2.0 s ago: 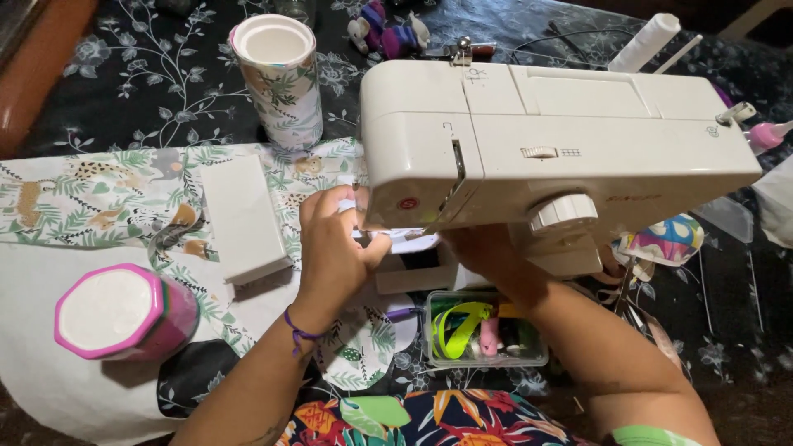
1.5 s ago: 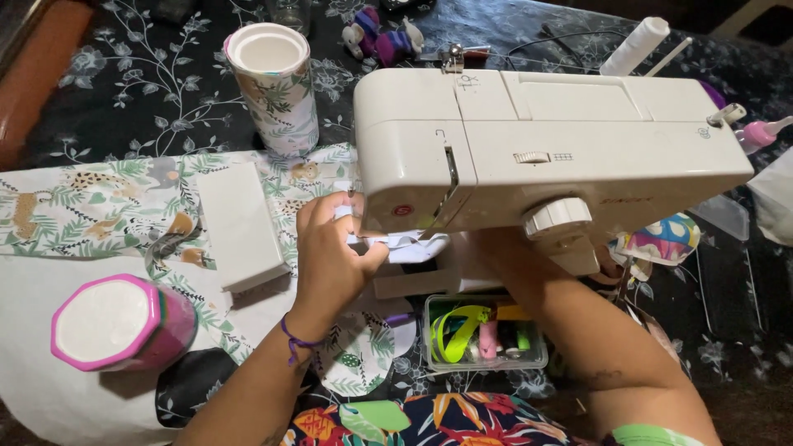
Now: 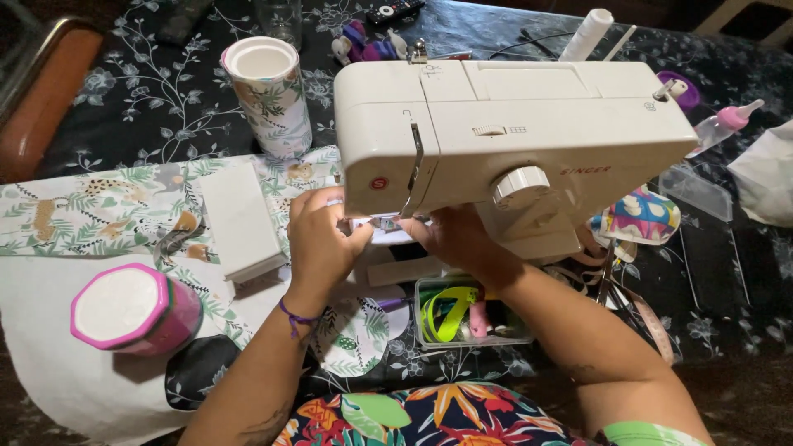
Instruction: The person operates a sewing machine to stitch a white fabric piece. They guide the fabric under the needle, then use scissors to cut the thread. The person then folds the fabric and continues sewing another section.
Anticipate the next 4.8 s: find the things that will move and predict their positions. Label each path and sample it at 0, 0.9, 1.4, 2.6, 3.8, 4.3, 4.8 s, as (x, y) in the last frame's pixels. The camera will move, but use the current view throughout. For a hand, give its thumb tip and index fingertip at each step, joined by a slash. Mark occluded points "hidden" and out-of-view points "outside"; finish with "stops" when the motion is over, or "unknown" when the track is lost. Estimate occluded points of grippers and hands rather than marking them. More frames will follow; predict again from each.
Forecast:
left hand: (367, 225)/(350, 236) (366, 227)/(354, 227) (363, 229)/(356, 229) (357, 231)/(356, 193) (358, 244)/(362, 242) (356, 251)/(353, 250) (353, 262)/(349, 244)
right hand: (399, 217)/(416, 216) (403, 241)/(415, 228) (398, 227)/(419, 242) (586, 227)/(580, 231) (697, 110)/(669, 85) (684, 123)/(660, 104) (718, 104)/(690, 93)

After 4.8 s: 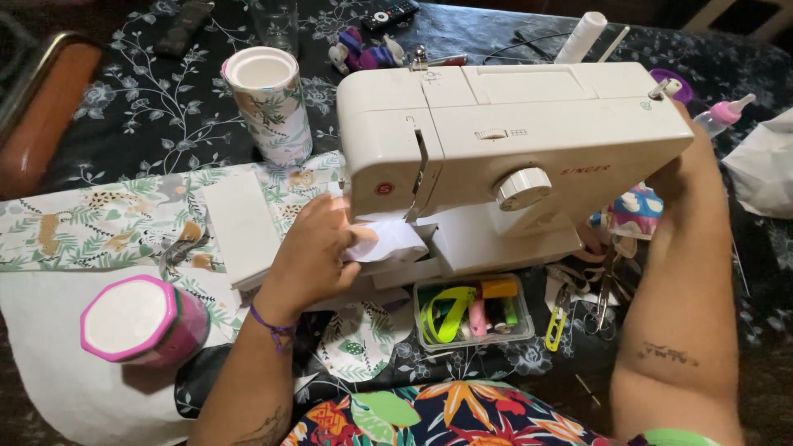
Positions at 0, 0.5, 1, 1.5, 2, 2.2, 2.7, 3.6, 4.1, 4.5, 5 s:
white fabric piece: (385, 242) (379, 241) (327, 275) (362, 298) (383, 301) (388, 302) (383, 287) (388, 285) stops
yellow-green thread snips: (558, 321) (558, 321) (558, 321) (558, 321) (569, 314) (574, 313) (500, 354) (404, 310) stops
left hand: (359, 263)/(354, 245) (355, 230)/(348, 239) (300, 292)/(314, 284) (324, 329)/(341, 308) (354, 338)/(346, 346) (362, 324)/(358, 342) (376, 318)/(366, 308) (378, 318)/(372, 301) (379, 319)/(374, 302) (375, 322)/(373, 299) (381, 326)/(377, 301)
right hand: (713, 97)/(685, 87) (703, 104)/(679, 100) (718, 112)/(692, 115) (603, 248)/(610, 247) (565, 332)/(573, 300) (575, 331)/(578, 318) (509, 364)/(489, 343) (407, 322)/(429, 322) stops

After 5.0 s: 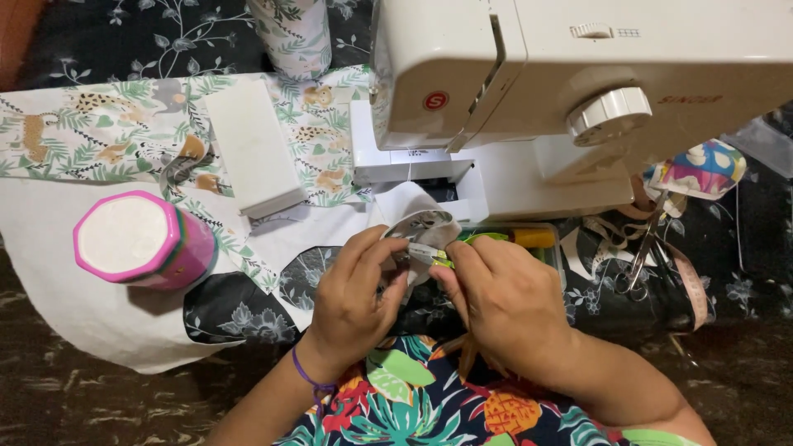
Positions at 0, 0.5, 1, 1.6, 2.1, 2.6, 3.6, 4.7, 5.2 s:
white fabric piece: (414, 224) (414, 227) (407, 222) (403, 215) (403, 213) (400, 211) (401, 213) (390, 217) (376, 234)
yellow-green thread snips: (435, 256) (429, 252) (443, 258) (438, 254) (442, 255) (435, 252) (436, 251) (460, 273) hidden
left hand: (401, 271)/(400, 243) (401, 270)/(404, 240) (398, 271)/(399, 234) (395, 270)/(404, 234) (398, 268)/(403, 232) (402, 267)/(408, 232) (400, 268)/(405, 230) (386, 256)/(386, 231) (374, 269)/(351, 280)
right hand: (435, 267)/(460, 268) (426, 260)/(458, 271) (442, 266)/(465, 262) (435, 259)/(461, 263) (437, 261)/(460, 261) (430, 255)/(458, 262) (431, 256)/(464, 268) (448, 280)/(470, 273) (415, 305)/(412, 295)

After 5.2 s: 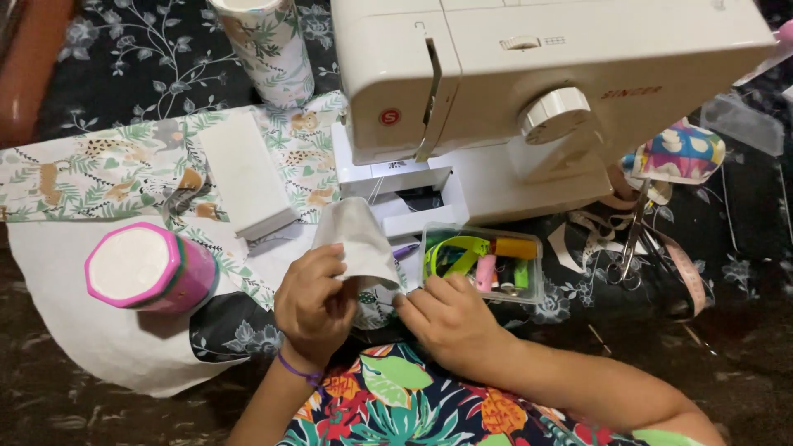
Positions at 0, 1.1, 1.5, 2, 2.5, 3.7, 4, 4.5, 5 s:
white fabric piece: (356, 243) (388, 278) (392, 274) (388, 253) (392, 300) (393, 288) (397, 302) (393, 292) (408, 284)
left hand: (357, 275)/(335, 287) (349, 316)/(347, 318) (376, 308)/(376, 310) (382, 293)/(383, 295) (412, 362)/(384, 283) (358, 319)/(349, 305) (368, 342)/(362, 331) (388, 349)/(380, 335) (399, 240)/(394, 226)
right hand: (403, 308)/(400, 299) (400, 219)/(406, 234) (402, 220)/(403, 232) (409, 303)/(403, 286) (437, 312)/(428, 295) (421, 243)/(412, 248) (410, 239)/(404, 253) (406, 261)/(402, 256) (402, 238)/(404, 228)

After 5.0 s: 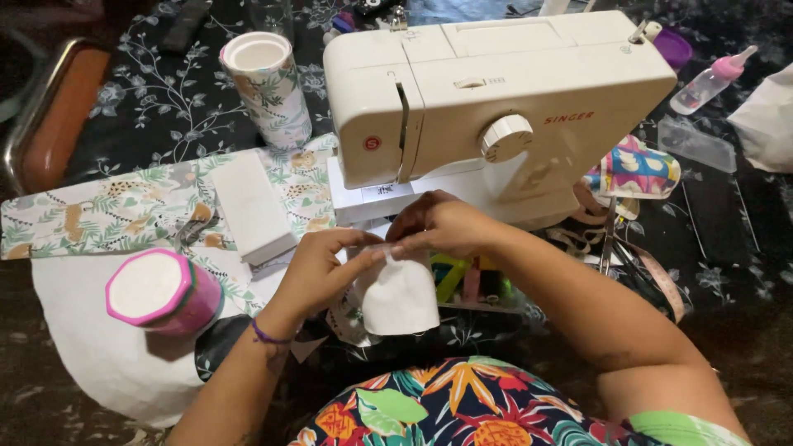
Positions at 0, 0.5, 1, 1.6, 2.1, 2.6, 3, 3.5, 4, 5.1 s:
white fabric piece: (398, 291) (394, 271) (392, 242) (392, 238) (396, 244) (390, 232) (393, 220) (398, 214) (403, 224) (394, 233)
left hand: (386, 249)/(383, 239) (380, 231)/(381, 235) (371, 210)/(356, 223) (371, 195)/(349, 190) (383, 202)/(357, 181) (383, 216)/(371, 210) (389, 244)/(376, 203) (387, 252)/(388, 208) (386, 231)/(390, 222) (397, 238)/(381, 256)
right hand: (390, 250)/(393, 243) (401, 225)/(395, 221) (401, 185)/(416, 189) (408, 189)/(423, 186) (412, 195)/(426, 186) (417, 260)/(412, 241) (407, 238)/(410, 236) (407, 223)/(415, 233) (415, 207)/(418, 199) (403, 205)/(415, 204)

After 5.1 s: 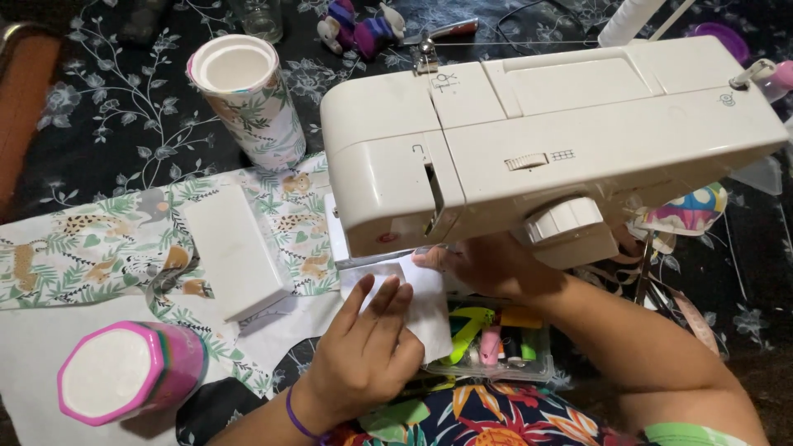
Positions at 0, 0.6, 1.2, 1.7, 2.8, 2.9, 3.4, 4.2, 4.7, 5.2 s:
left hand: (414, 332)/(393, 348) (417, 358)/(405, 352) (405, 317)/(385, 334) (408, 304)/(407, 279) (395, 298)/(402, 269) (395, 324)/(393, 278) (413, 359)/(393, 283) (392, 293)/(390, 293) (395, 288)/(395, 281) (391, 294)/(396, 277)
right hand: (416, 257)/(428, 249) (422, 257)/(425, 251) (414, 262)/(419, 242) (423, 240)/(442, 236) (446, 233)/(443, 249) (447, 228)/(443, 250) (414, 328)/(422, 268) (411, 336)/(430, 334) (430, 254)/(437, 245) (422, 254)/(432, 256)

